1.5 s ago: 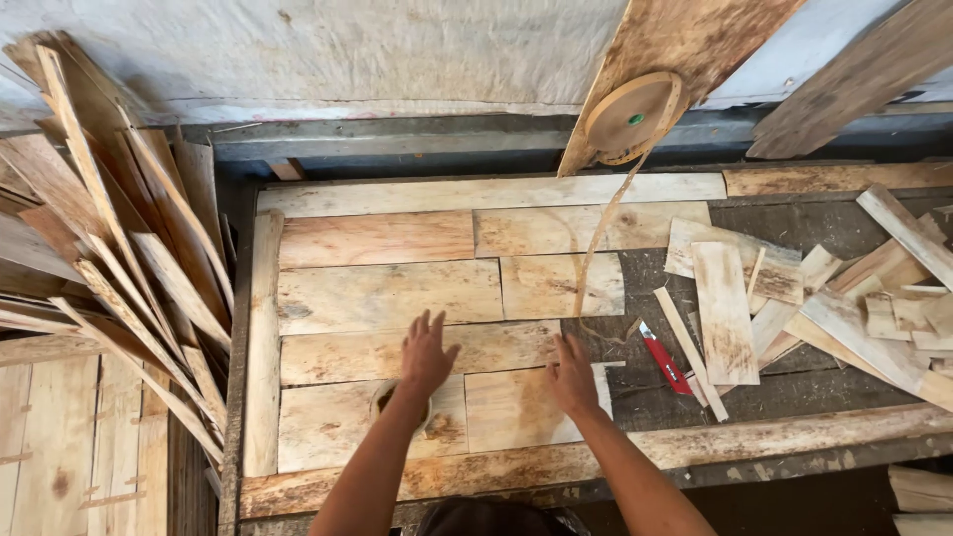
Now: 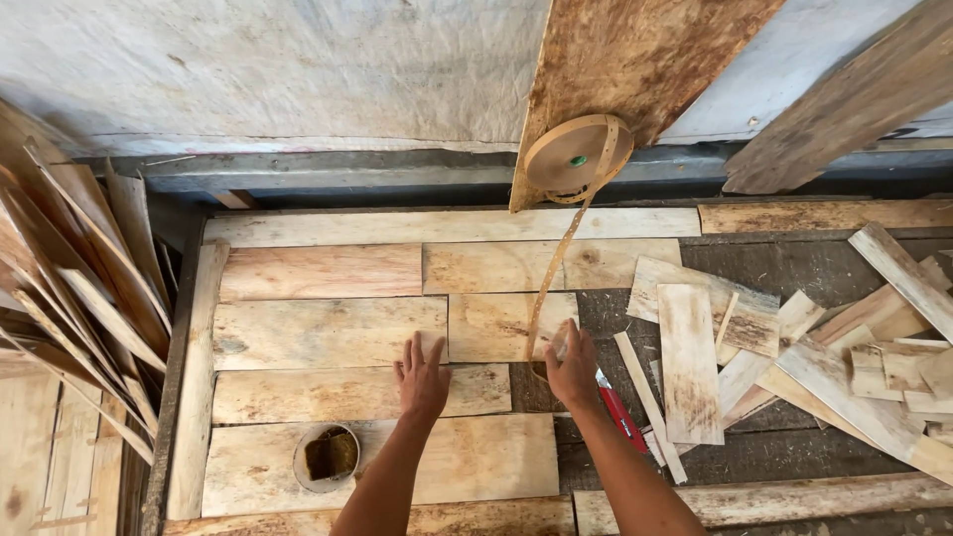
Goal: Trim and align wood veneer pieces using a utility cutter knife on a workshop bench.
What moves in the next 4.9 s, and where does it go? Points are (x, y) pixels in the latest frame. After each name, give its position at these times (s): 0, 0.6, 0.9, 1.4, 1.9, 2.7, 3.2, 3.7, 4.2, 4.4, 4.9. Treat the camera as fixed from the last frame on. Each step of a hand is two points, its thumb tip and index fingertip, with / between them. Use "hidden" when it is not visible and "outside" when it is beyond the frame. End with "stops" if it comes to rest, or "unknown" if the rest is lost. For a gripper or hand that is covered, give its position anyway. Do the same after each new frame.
long strip of brown paper tape: (533, 328) (533, 328) (533, 328) (532, 351) (532, 371) (532, 395) (535, 396) (538, 397) (519, 398) stops
wide pale veneer piece with brown stains: (689, 363) (689, 363) (689, 363) (689, 363) (689, 363) (690, 359) (614, 357) (557, 400) (557, 400) (557, 400) (603, 382)
narrow pale veneer strip: (649, 406) (649, 406) (649, 406) (649, 406) (649, 406) (649, 406) (649, 406) (649, 406) (649, 406) (644, 399) (646, 427)
long whitish veneer slat: (759, 354) (759, 354) (759, 354) (759, 354) (759, 354) (759, 354) (759, 354) (745, 368) stops
left hand: (449, 373)/(442, 338) (447, 374)/(438, 342) (453, 401)/(445, 371) (454, 426)/(443, 390) (498, 422)/(488, 403) (516, 407)/(520, 404) (520, 406)/(524, 403) (527, 412)/(529, 406) (507, 407)/(515, 407) stops
right hand: (547, 347)/(572, 318) (568, 351)/(579, 324) (548, 383)/(549, 364) (555, 407)/(558, 384) (543, 409)/(542, 402) (658, 402)/(702, 382) (654, 397)/(650, 388) (643, 414)/(671, 389) (585, 425)/(613, 395) (597, 422)/(621, 404) (632, 421)/(622, 432)

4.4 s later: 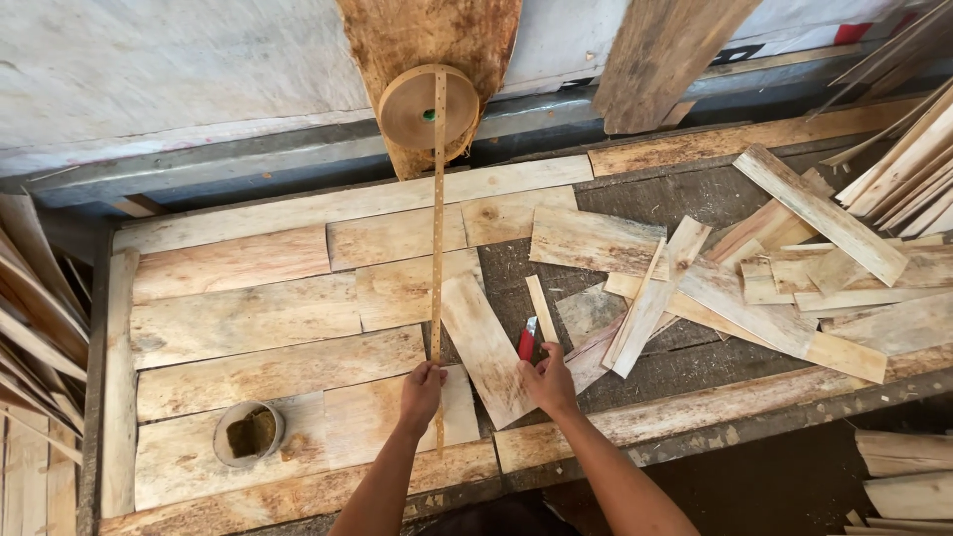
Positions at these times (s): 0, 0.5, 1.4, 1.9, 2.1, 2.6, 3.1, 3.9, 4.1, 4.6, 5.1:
red utility knife: (527, 342) (512, 347) (453, 364) stops
long strip of brown paper tape: (436, 350) (443, 353) (435, 348) (442, 373) (439, 374) (451, 371) (431, 410) (434, 408) (434, 401) (437, 397) (430, 393)
wide pale veneer piece with brown stains: (484, 350) (523, 324) (548, 306) stops
narrow pale veneer strip: (548, 331) (552, 355) (560, 400) stops
left hand: (436, 366)/(444, 365) (439, 369)/(449, 367) (450, 377)/(457, 375) (408, 331)/(429, 331) (425, 334)/(442, 337) (452, 349)/(459, 359) (426, 310)/(433, 305) (430, 334)/(443, 344) (432, 302)/(438, 298) (440, 279)/(441, 283) (436, 266)/(438, 271)
right hand: (520, 363)/(544, 344) (554, 357)/(550, 370) (422, 333)/(407, 325) (445, 403)/(440, 415) (458, 410)/(444, 413) (445, 269)/(435, 258) (438, 394)/(444, 406) (428, 273)/(427, 278) (426, 275)/(427, 281) (438, 251)/(438, 253) (435, 252)/(436, 260)

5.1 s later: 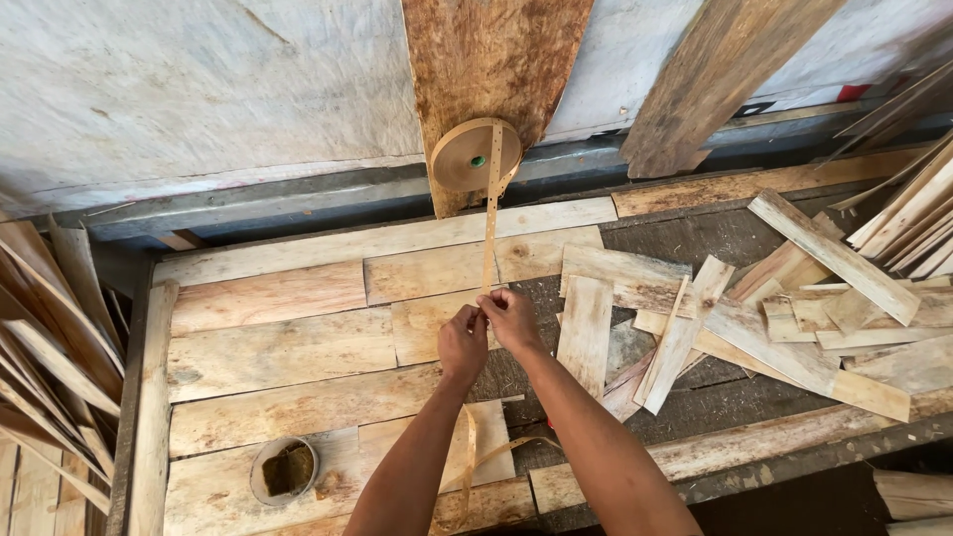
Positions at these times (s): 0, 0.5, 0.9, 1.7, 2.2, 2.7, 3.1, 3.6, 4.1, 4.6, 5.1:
red utility knife: (560, 437) (560, 437) (560, 437) (560, 437) (560, 437) (559, 403) (499, 404) (404, 408) (432, 411) (432, 411) (427, 389)
plastic cup with brown sponge: (284, 471) (284, 471) (284, 471) (284, 471) (284, 471) (284, 471) (284, 471) (284, 471) (284, 471) (289, 437) (290, 417)
long strip of brown paper tape: (472, 442) (477, 447) (474, 466) (494, 459) (502, 452) (496, 455) (463, 474) (372, 486) (352, 497) (309, 509) (337, 503)
left hand: (482, 313)/(482, 318) (489, 323)/(489, 320) (475, 367)/(469, 355) (487, 412)/(475, 391) (488, 422)/(485, 419) (469, 428)/(468, 436) (427, 436)/(430, 447) (344, 453)/(346, 469) (287, 473)/(288, 493) (256, 480)/(261, 496) (268, 473)/(281, 481)
right hand: (480, 299)/(480, 307) (495, 295)/(496, 289) (504, 341)/(497, 340) (495, 380)/(485, 388) (513, 381)/(513, 392) (535, 397)/(553, 374) (496, 396)/(511, 380) (407, 413)/(422, 396) (317, 436)/(319, 429) (333, 424)/(342, 419) (389, 406)/(407, 389)

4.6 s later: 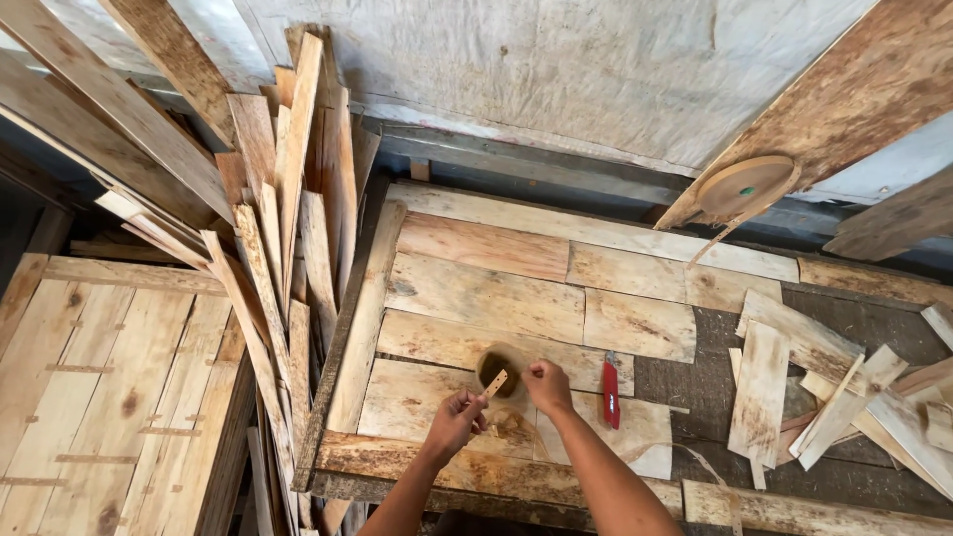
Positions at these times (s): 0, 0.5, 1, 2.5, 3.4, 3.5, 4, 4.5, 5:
red utility knife: (610, 392) (612, 370) (612, 380) (448, 353) (440, 305) (442, 305) (444, 282) (451, 269) (453, 271)
plastic cup with brown sponge: (500, 371) (531, 353) stops
long strip of brown paper tape: (529, 436) (540, 440) (546, 452) (421, 396) (443, 383) (443, 384) (435, 357) (446, 346) (445, 344)
left hand: (484, 397)/(484, 412) (483, 395)/(489, 406) (475, 399)/(483, 403) (413, 357)/(416, 363) (404, 323)/(407, 328) (404, 323)/(406, 327) (400, 297)/(401, 295) (414, 272)/(416, 275) (416, 276)/(417, 275)
right hand: (523, 373)/(527, 371) (582, 374)/(601, 365) (608, 391)/(623, 377) (450, 365)/(452, 345) (441, 312)/(446, 297) (441, 314)/(447, 297) (445, 288)/(450, 273) (451, 278)/(456, 262) (453, 281)/(458, 266)

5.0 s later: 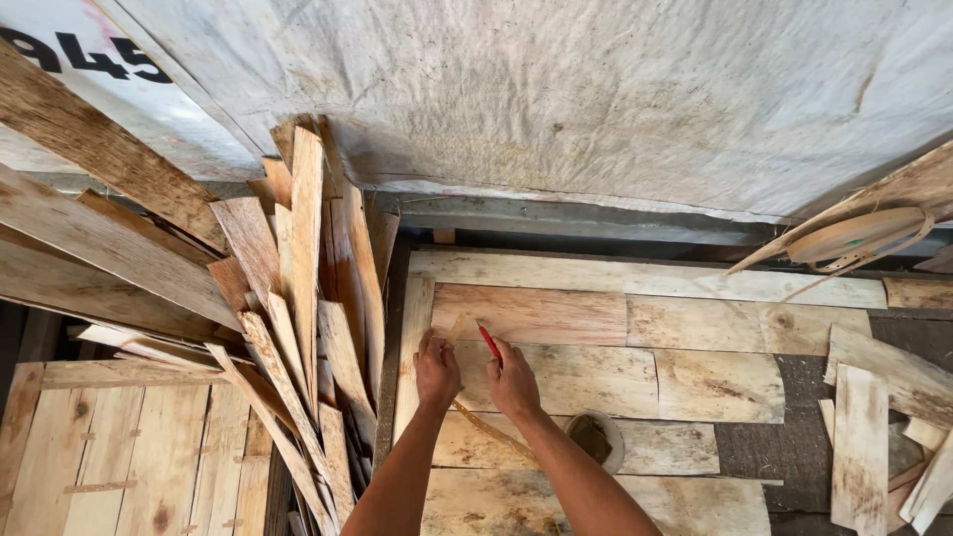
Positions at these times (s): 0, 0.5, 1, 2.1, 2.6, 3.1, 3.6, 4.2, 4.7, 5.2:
red utility knife: (490, 344) (464, 313) (443, 295) (478, 303) (544, 347) (549, 359) stops
long strip of brown paper tape: (491, 430) (490, 429) (485, 426) (487, 425) (500, 421) (522, 452) (531, 460) (540, 472) (558, 490) (495, 466)
left hand: (447, 349)/(447, 346) (440, 345)/(437, 336) (436, 342)/(432, 330) (436, 347)/(433, 343) (468, 375)/(471, 378) (512, 425)/(507, 423) (531, 450)/(525, 449) (539, 459)/(533, 459) (533, 448)/(540, 422) (593, 460)/(580, 453)
right hand: (493, 358)/(495, 337) (468, 323)/(468, 303) (444, 302)/(445, 284) (481, 319)/(484, 291) (540, 369)/(557, 335) (517, 422)/(516, 410) (534, 446)/(535, 442) (541, 458)/(543, 454) (580, 430)/(573, 423) (614, 423)/(611, 424)

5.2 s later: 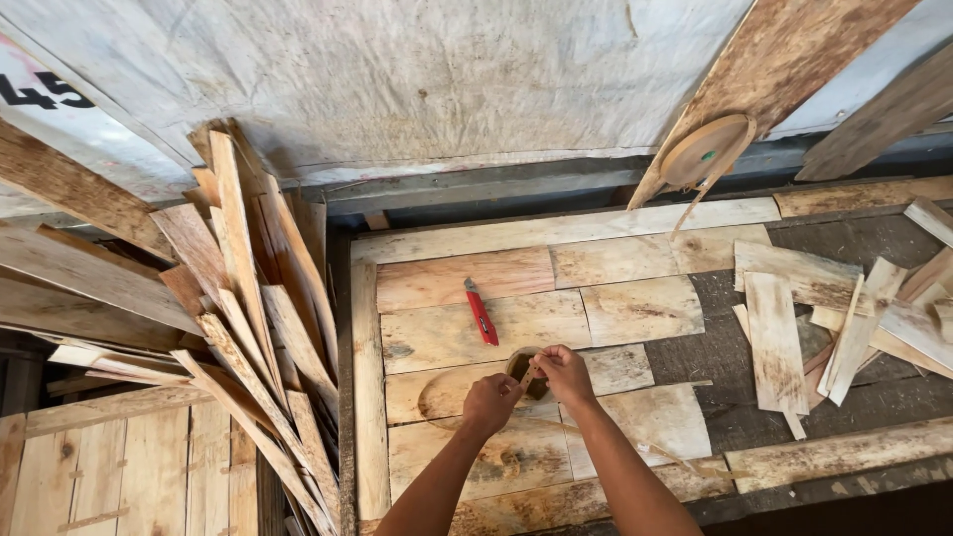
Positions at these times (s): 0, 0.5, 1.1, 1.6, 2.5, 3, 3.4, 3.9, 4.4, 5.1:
long strip of brown paper tape: (439, 409) (441, 416) (429, 405) (426, 407) (426, 413) (427, 414) (427, 414) (422, 406) (461, 391) (442, 403)
left hand: (522, 388)/(513, 386) (526, 381)/(522, 382) (516, 376)/(513, 380) (516, 376)/(517, 380) (523, 383)/(520, 382) (528, 380)/(513, 384) (527, 393)/(509, 398) (485, 381)/(482, 383) (461, 372)/(458, 378) (412, 339)/(402, 326)
right hand: (538, 355)/(537, 357) (543, 353)/(542, 354) (541, 366)/(557, 345) (529, 372)/(547, 361) (527, 374)/(549, 364) (524, 373)/(551, 363) (524, 373)/(551, 365) (534, 350)/(544, 348) (463, 347)/(465, 349) (452, 322)/(455, 323)

